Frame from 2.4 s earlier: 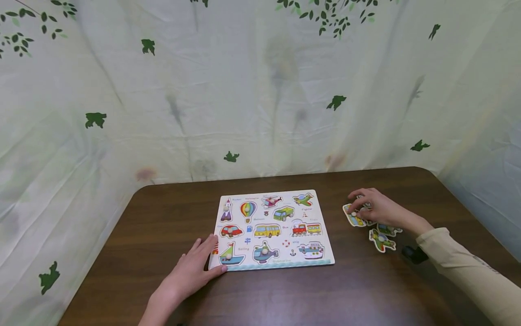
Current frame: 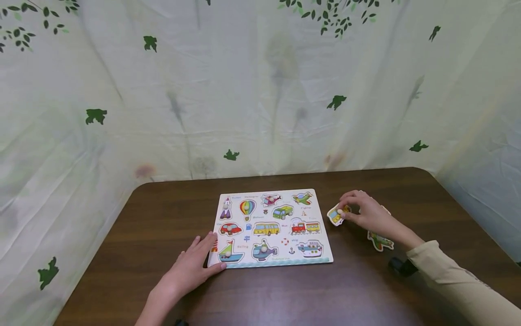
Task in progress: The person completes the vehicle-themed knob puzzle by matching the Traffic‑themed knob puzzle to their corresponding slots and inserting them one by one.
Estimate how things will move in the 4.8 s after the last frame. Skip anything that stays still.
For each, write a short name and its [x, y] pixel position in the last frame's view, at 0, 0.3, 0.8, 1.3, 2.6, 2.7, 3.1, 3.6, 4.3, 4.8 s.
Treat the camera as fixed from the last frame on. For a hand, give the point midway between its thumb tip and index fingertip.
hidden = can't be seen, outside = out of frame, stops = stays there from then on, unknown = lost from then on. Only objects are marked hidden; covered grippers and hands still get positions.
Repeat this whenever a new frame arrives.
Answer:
yellow bus puzzle piece: [339, 213] [336, 214] [326, 216] [314, 216] [285, 221] [282, 221] [273, 224] [266, 229] stops
right hand: [332, 214] [328, 214] [318, 217] [306, 217] [277, 222] [274, 222] [266, 225] [259, 229] stops

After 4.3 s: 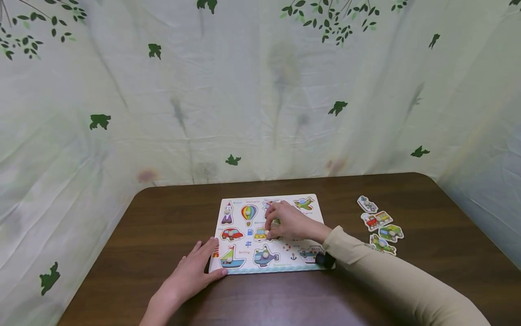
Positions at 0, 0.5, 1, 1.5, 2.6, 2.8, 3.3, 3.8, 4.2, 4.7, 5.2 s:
right hand: [259, 234] [262, 232] [280, 220] [310, 212] [372, 236] [378, 240] [385, 241] [382, 248] [381, 248] [373, 245] [371, 245]

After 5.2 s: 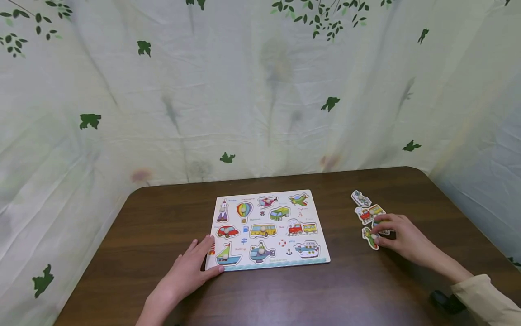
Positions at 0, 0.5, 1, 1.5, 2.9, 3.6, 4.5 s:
green airplane puzzle piece: [374, 237] [368, 235] [354, 227] [341, 215] [301, 200] stops
right hand: [365, 238] [360, 236] [347, 228] [333, 215] [295, 198] [290, 200] [301, 196]

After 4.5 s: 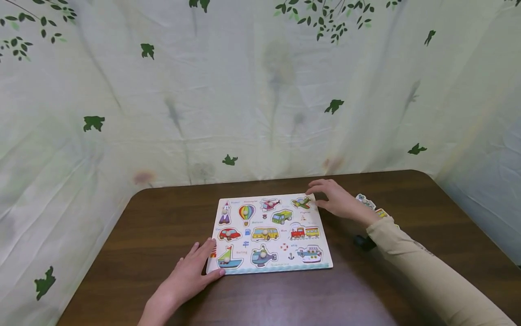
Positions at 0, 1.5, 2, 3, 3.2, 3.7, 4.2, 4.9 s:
red train puzzle piece: [374, 219] [374, 219] [374, 219] [373, 217] [371, 214] [358, 216] [345, 215] [325, 220]
right hand: [304, 199] [362, 219] [368, 219] [366, 218] [364, 216] [351, 217] [339, 218] [318, 221]

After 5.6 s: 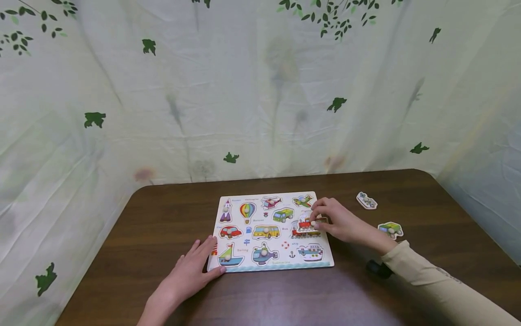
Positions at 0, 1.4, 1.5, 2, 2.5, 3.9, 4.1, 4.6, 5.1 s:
green truck puzzle piece: [390, 230] [390, 230] [390, 230] [390, 230] [390, 230] [389, 231] [388, 230] [378, 226] [362, 223]
right hand: [305, 225] [299, 230] [301, 227] [325, 216] [355, 220] [383, 233] [382, 233] [371, 229] [355, 226]

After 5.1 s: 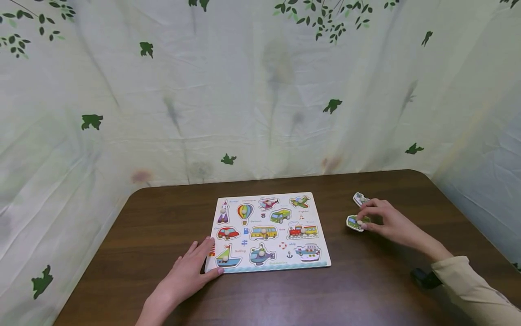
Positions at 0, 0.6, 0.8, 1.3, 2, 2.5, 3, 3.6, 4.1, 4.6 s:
green truck puzzle piece: [358, 223] [337, 218] [330, 215] [310, 213] [288, 214] [281, 216] stops
right hand: [351, 226] [330, 220] [322, 218] [303, 215] [282, 215] [272, 217] [272, 218] [278, 213] [297, 206] [320, 204]

